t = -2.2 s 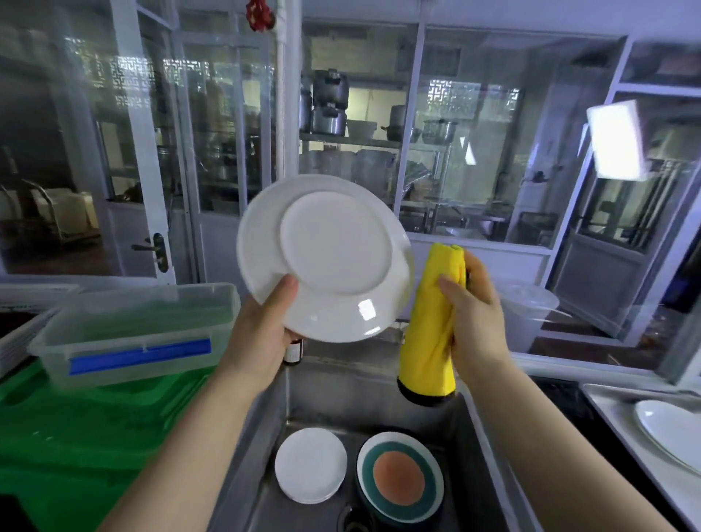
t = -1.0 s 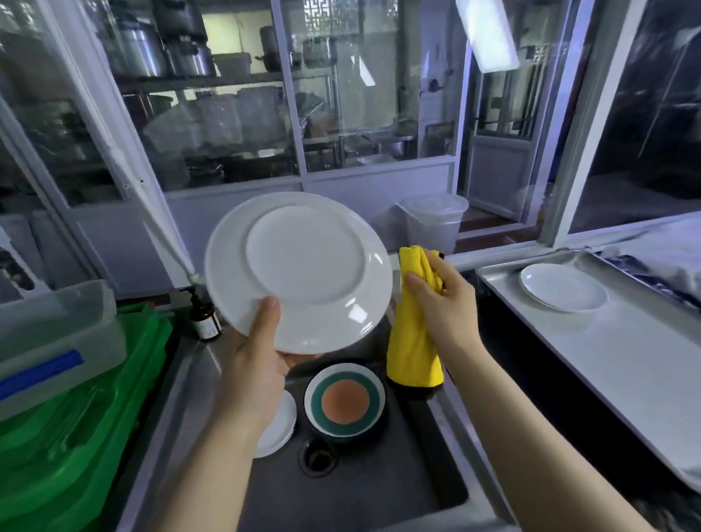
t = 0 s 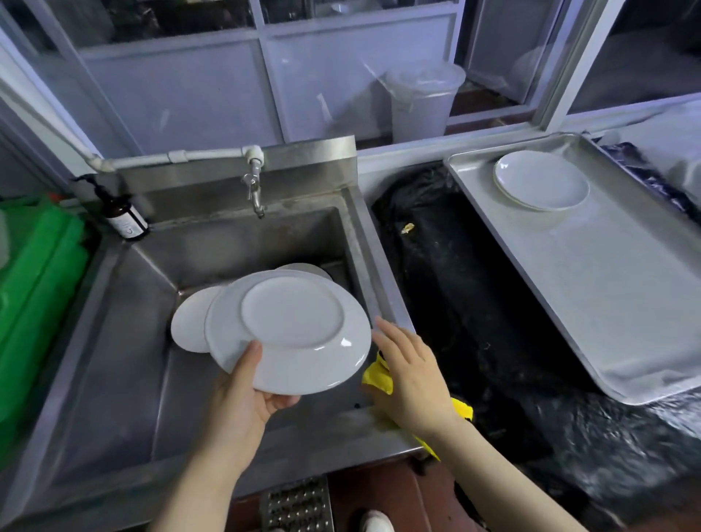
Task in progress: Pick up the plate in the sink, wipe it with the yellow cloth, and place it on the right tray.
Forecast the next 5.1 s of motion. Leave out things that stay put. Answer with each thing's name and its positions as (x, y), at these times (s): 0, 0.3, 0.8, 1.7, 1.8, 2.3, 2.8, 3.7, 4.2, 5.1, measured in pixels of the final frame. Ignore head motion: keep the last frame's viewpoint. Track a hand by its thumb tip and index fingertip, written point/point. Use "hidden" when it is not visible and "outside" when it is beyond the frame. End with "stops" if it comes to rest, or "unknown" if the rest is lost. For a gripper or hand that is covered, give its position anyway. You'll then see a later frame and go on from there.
white plate: (288, 331) (284, 320) (308, 297) (248, 317) (254, 319) (262, 295) (256, 292) (276, 298) (271, 316) (384, 282)
yellow cloth with black trim: (400, 393) (400, 414) (400, 414) (399, 394) (395, 392) (286, 321) (326, 265) (357, 285) (395, 403) (388, 380)
left hand: (258, 339)/(267, 327) (249, 324)/(268, 318) (185, 312)/(192, 297) (232, 355)/(238, 323) (230, 354)/(242, 322) (247, 337)/(250, 308) (231, 339)/(242, 301) (255, 337)/(254, 307) (253, 349)/(254, 318) (344, 296)/(349, 278)
right hand: (365, 389)/(370, 328) (354, 333)/(355, 302) (343, 321)/(339, 328) (391, 408)/(389, 358) (403, 395)/(390, 352) (306, 351)/(288, 316) (342, 288)/(328, 256) (368, 301)/(355, 277) (385, 413)/(379, 379) (434, 317)/(431, 304)

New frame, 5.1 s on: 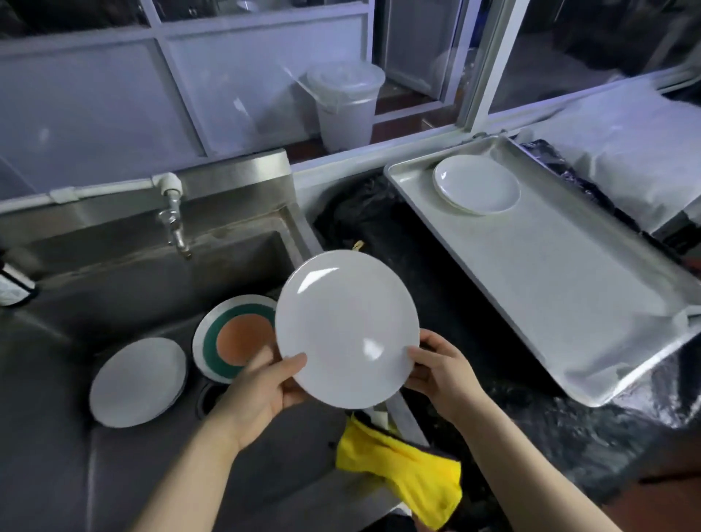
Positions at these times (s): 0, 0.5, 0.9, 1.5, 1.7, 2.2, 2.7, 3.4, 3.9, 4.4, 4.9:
white plate: (347, 329) (490, 207) (489, 183) (487, 178) (482, 183) stops
white plate: (137, 381) (137, 381) (137, 381) (137, 381) (137, 381) (137, 381) (137, 381) (137, 381) (137, 381) (144, 377) (151, 381)
left hand: (305, 358)/(307, 329) (390, 238)/(390, 225) (384, 241)/(393, 222) (372, 251)/(377, 232) (372, 253)/(376, 236) (352, 265)/(359, 246) (163, 368)/(173, 335) outside outside/(30, 517) outside outside
right hand: (404, 353)/(399, 339) (521, 247)/(526, 236) (513, 214)/(513, 205) (509, 206)/(509, 199) (505, 207)/(504, 217) (472, 231)/(465, 234) (342, 297)/(331, 298) (181, 433)/(191, 435) (164, 385)/(173, 397) (165, 395)/(180, 392) (173, 400)/(183, 397)

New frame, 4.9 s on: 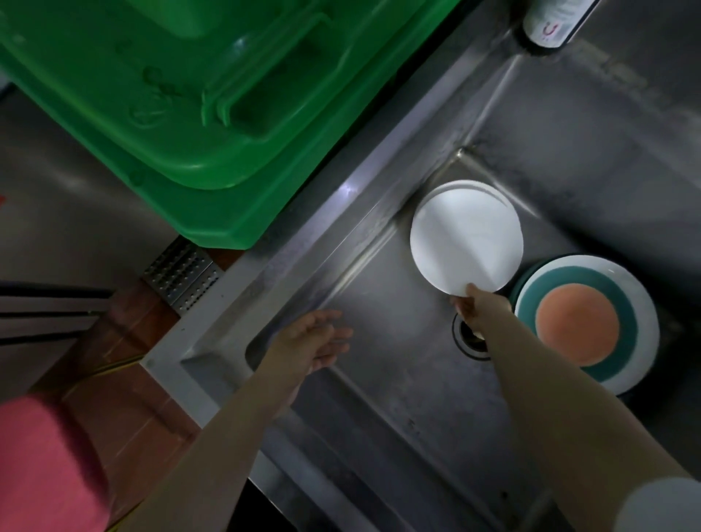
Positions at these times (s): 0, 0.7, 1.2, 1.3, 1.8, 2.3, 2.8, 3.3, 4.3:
white plate: (467, 241) (476, 234) (582, 153) hidden hidden hidden hidden hidden outside
left hand: (329, 328)/(342, 316) (333, 321)/(339, 298) (279, 179)/(282, 115) (173, 6)/outside unknown
right hand: (463, 285)/(468, 288) (501, 297)/(497, 293) outside unknown

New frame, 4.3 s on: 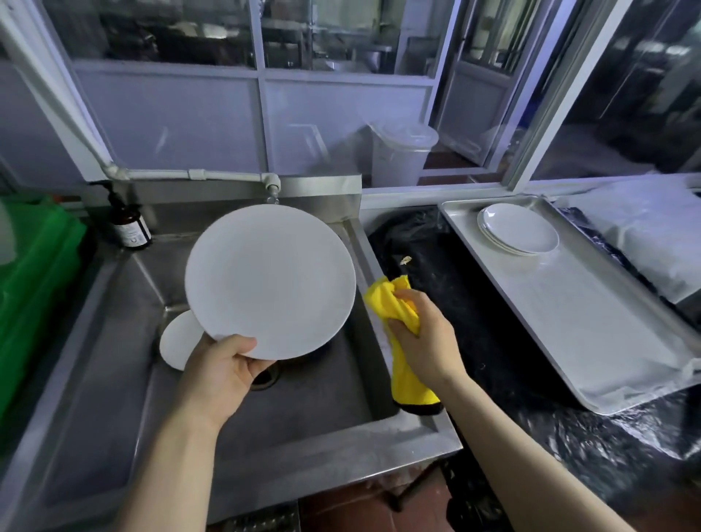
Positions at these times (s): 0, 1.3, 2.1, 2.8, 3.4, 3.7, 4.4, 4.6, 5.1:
white plate: (271, 282) (125, 245) (178, 258) (173, 267) (153, 266) (139, 251) (118, 265) (122, 257) (127, 248)
yellow cloth with black trim: (404, 346) (154, 288) (216, 206) (109, 212) (162, 195) (29, 300) (81, 300) (93, 311) (162, 215)
left hand: (254, 342)/(253, 297) (145, 331)/(141, 277) (188, 346)/(193, 300) (173, 350)/(177, 303) (148, 350)/(148, 300) (143, 340)/(148, 290) (51, 283)/(135, 268) (43, 289)/(134, 273) (79, 289)/(108, 263)
right hand: (388, 319)/(393, 289) (211, 301)/(166, 276) (247, 199)/(222, 150) (172, 226)/(109, 166) (211, 202)/(160, 152) (89, 333)/(46, 286) (138, 330)/(77, 302) (178, 326)/(90, 312) (224, 240)/(164, 207)

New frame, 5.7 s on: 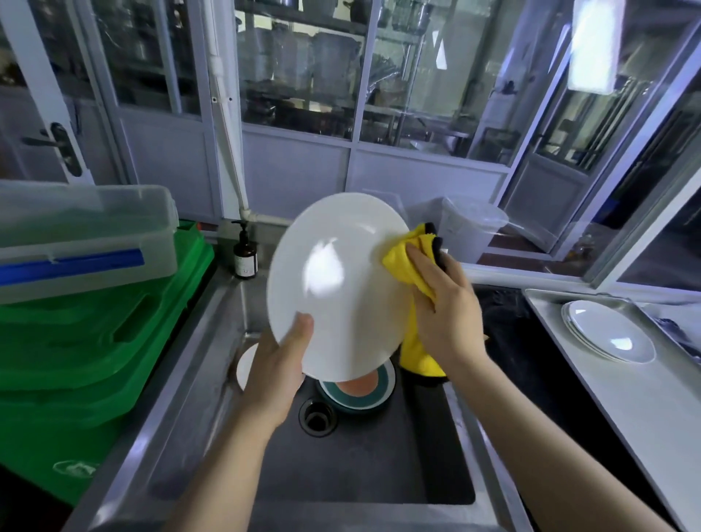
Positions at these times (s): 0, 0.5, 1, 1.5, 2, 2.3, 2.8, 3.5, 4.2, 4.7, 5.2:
white plate: (342, 287) (428, 250) (403, 229) (359, 209) (347, 205) (378, 230) (376, 232) (354, 274) (290, 226) (309, 244) (330, 249)
yellow cloth with black trim: (417, 302) (426, 310) (447, 320) (463, 223) (419, 253) (398, 249) (396, 258) (404, 222) (377, 289) (390, 317) (434, 297)
left hand: (310, 309)/(312, 301) (351, 287)/(401, 241) (304, 212)/(347, 221) (328, 238)/(329, 207) (339, 245)/(339, 221) (369, 267)/(375, 247) (366, 267)/(368, 246) (341, 300)/(351, 275) (266, 258)/(271, 226) (272, 267)/(281, 245) (237, 212)/(278, 220)
right hand: (416, 286)/(409, 245) (521, 200)/(448, 205) (471, 225)/(449, 215) (450, 244)/(454, 205) (419, 267)/(409, 219) (398, 259)/(370, 219) (394, 237)/(372, 191) (398, 179)/(378, 141) (371, 263)/(354, 225) (384, 242)/(375, 235) (411, 222)/(385, 213)

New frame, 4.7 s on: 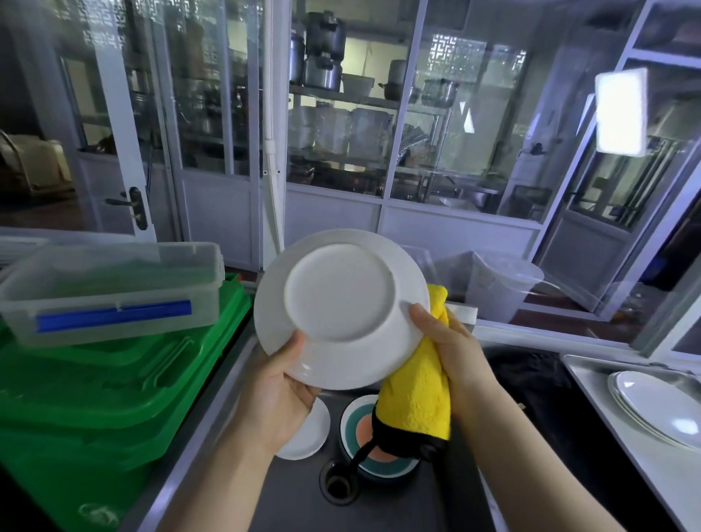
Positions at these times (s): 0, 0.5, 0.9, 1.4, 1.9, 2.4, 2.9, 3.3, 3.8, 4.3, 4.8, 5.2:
white plate: (342, 309) (360, 315) (374, 276) (375, 258) (389, 278) (408, 321) (488, 337) (508, 353) (462, 350) (476, 370) (504, 399) (465, 374)
yellow cloth with black trim: (416, 384) (460, 366) (465, 317) (447, 300) (409, 340) (474, 352) (488, 410) (516, 444) (552, 449) (515, 436) (495, 375) (506, 425)
left hand: (307, 331)/(316, 308) (281, 279)/(315, 286) (319, 265)/(334, 250) (349, 263)/(342, 247) (363, 291)/(364, 276) (389, 333)/(385, 324) (471, 396)/(467, 354) (477, 362)/(441, 306) (433, 399)/(445, 370) (460, 429)/(467, 389) (491, 460)/(494, 426) (449, 430)/(459, 396)
right hand: (411, 311)/(402, 302) (436, 293)/(412, 282) (467, 263)/(457, 245) (452, 322)/(443, 277) (417, 353)/(396, 333) (472, 361)/(464, 324) (535, 328)/(494, 319) (558, 384)/(532, 357) (552, 394)/(544, 376) (501, 427)/(493, 402) (495, 412)/(484, 361) (521, 450)/(491, 425)

